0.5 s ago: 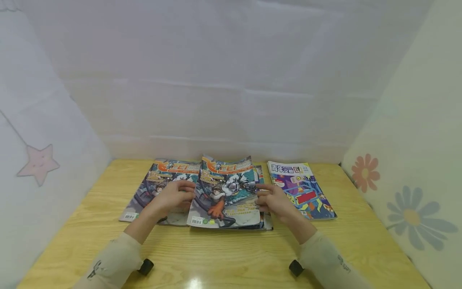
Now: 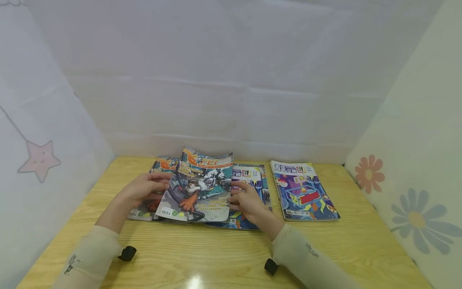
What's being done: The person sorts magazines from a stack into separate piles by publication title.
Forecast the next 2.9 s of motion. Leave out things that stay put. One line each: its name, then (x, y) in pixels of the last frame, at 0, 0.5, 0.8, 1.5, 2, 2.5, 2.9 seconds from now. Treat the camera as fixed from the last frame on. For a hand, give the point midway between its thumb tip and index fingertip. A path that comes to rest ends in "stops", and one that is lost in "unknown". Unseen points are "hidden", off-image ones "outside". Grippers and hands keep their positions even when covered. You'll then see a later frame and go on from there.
orange-titled comic-cover magazine: (200, 187) (170, 187) stops
left hand: (164, 180) (134, 183) (130, 185) (131, 184) (162, 177) (188, 189) (202, 194)
right hand: (224, 190) (195, 188) (191, 188) (195, 188) (216, 188) (239, 195) (258, 193)

